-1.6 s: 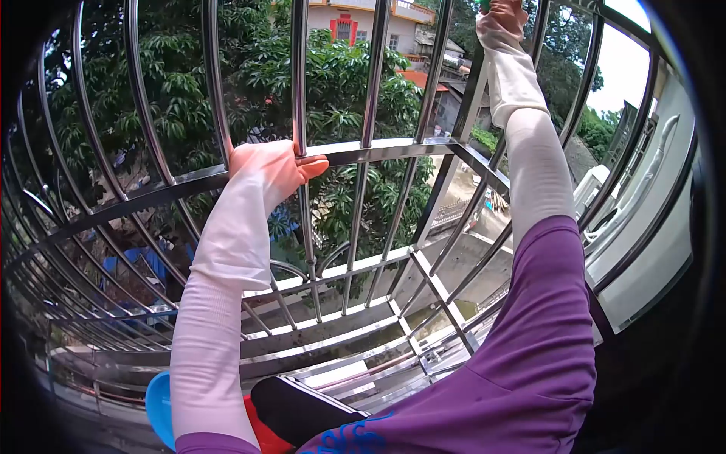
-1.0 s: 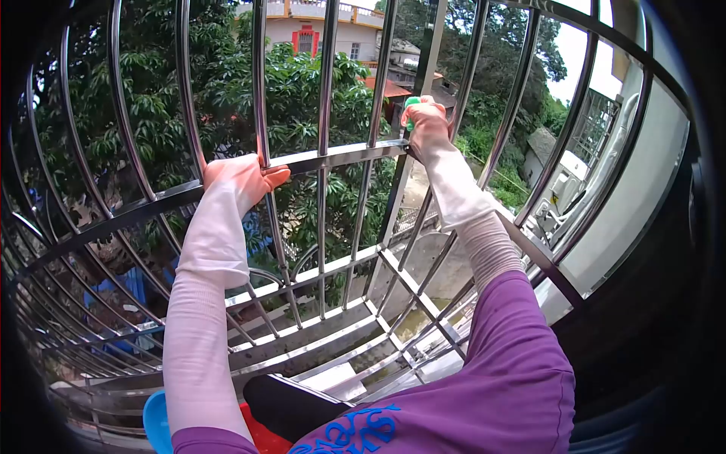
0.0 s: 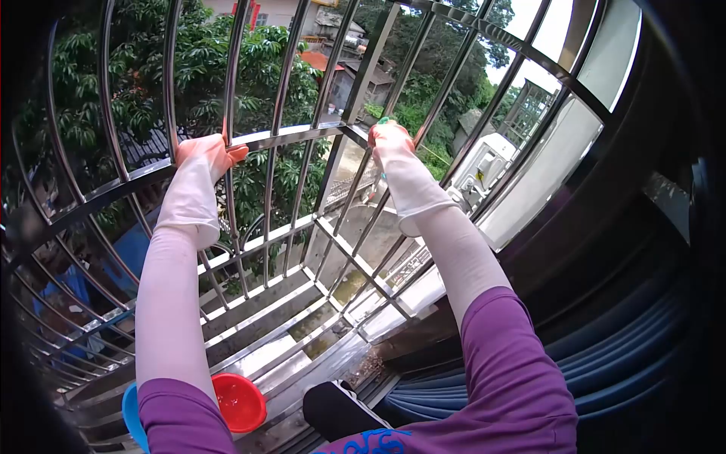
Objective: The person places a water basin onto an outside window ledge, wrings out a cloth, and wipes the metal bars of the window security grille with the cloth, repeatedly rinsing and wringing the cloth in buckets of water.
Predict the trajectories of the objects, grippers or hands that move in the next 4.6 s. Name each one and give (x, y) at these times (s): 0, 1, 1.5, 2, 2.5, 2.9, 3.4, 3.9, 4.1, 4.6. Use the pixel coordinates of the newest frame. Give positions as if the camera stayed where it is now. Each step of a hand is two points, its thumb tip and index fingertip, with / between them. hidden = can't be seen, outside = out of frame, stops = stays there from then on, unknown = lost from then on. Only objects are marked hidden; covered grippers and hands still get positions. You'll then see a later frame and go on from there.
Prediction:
green cleaning cloth: (385, 121) (462, 74) (421, 148) (486, 96) (429, 169) (536, 109) (465, 196) (563, 130) (551, 147) (494, 210)
left hand: (213, 136)/(225, 140) (225, 146)/(221, 148) (207, 129)/(224, 130) (222, 142)/(221, 144) (226, 139)/(226, 142) (215, 131)/(222, 133) (222, 138)/(220, 139) (220, 135)/(226, 139) (222, 137)/(228, 140) (216, 131)/(224, 133)
right hand: (378, 140)/(383, 132) (453, 80)/(450, 73) (407, 158)/(409, 164) (499, 74)/(490, 76) (428, 178)/(424, 184) (531, 119)/(523, 125) (463, 215)/(457, 214) (540, 116)/(542, 115) (529, 138)/(527, 140) (476, 224)/(474, 210)

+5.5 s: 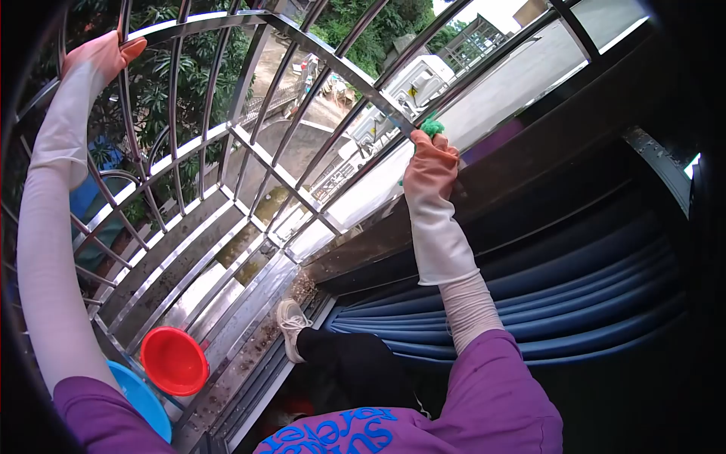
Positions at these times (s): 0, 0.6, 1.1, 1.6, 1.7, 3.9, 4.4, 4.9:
green cleaning cloth: (431, 127) (439, 151) (435, 160) (406, 76) (400, 75) (316, 57) (431, 164) (407, 111)
right hand: (422, 153)/(416, 136) (425, 168)/(420, 163) (411, 174)/(407, 166) (396, 104)/(394, 88) (392, 98)/(387, 88) (314, 69)/(317, 71) (428, 175)/(430, 182) (411, 127)/(411, 125)

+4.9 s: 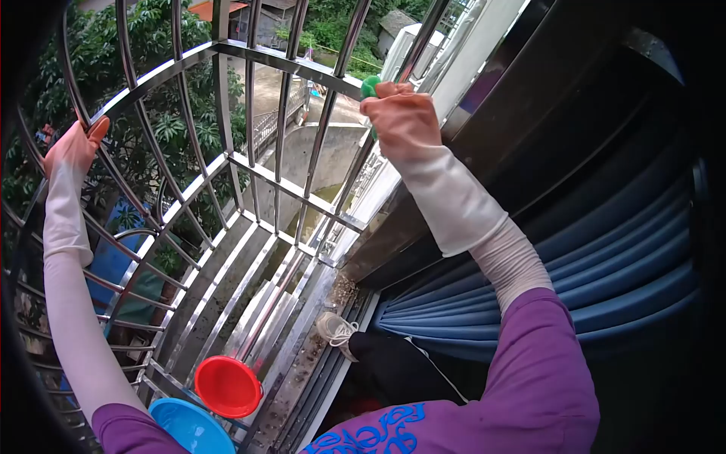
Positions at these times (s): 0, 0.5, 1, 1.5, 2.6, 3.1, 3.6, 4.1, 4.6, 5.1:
green cleaning cloth: (371, 87) (483, 103) (398, 157) (347, 192) (295, 147) (253, 239) (226, 324) (212, 384) (116, 270) (94, 302)
left hand: (87, 124)/(87, 126) (87, 122)/(89, 118) (95, 123)/(85, 115) (109, 127)/(92, 131) (109, 124)/(87, 133) unknown
right hand: (381, 103)/(380, 101) (458, 121)/(453, 127) (344, 219)/(342, 218) (348, 204)/(339, 195) (280, 164)/(275, 153) unknown

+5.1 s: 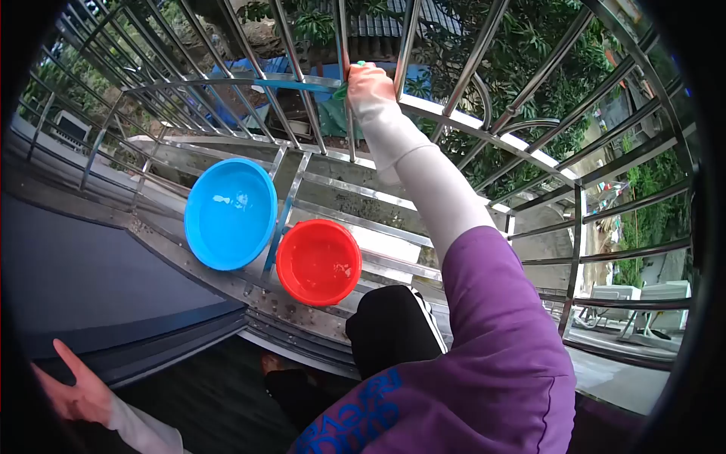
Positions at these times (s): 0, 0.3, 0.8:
green cleaning cloth: (361, 65) (372, 88) (558, 182)
right hand: (358, 80)/(358, 81) (378, 109)/(380, 107) (562, 186)/(565, 182)

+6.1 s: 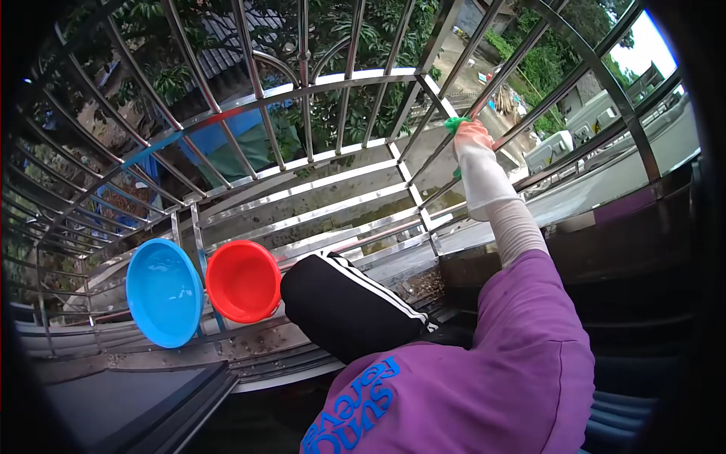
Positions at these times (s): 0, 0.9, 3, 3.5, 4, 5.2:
green cleaning cloth: (455, 125) (240, 298) (143, 195) (140, 167) (135, 174) (163, 224)
right hand: (463, 128)/(465, 130) (243, 292)/(237, 293) (135, 187)/(135, 178) (135, 181)/(139, 168) (129, 170)/(131, 164) (166, 223)/(168, 220)

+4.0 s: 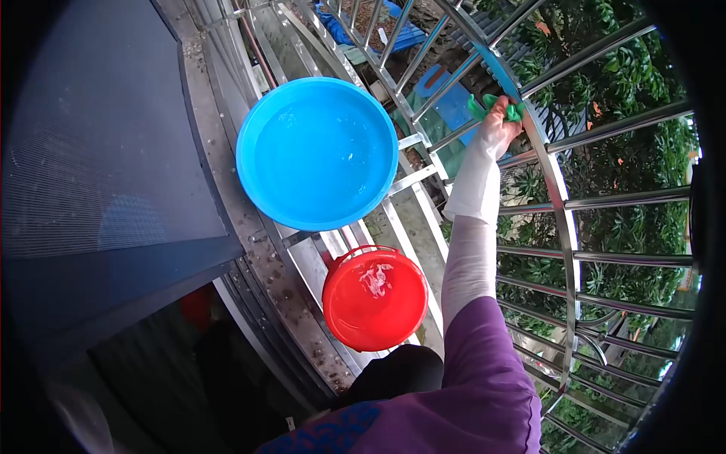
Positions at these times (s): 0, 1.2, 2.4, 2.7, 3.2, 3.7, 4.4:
green cleaning cloth: (495, 109) (410, 134) (407, 298) (521, 155) (512, 217) (463, 237) (349, 297)
right hand: (501, 101)/(507, 103) (413, 140)/(416, 140) (412, 290)/(405, 281) (512, 150)/(529, 152) (520, 215)/(529, 220) (465, 229)/(468, 223) (343, 294)/(347, 286)

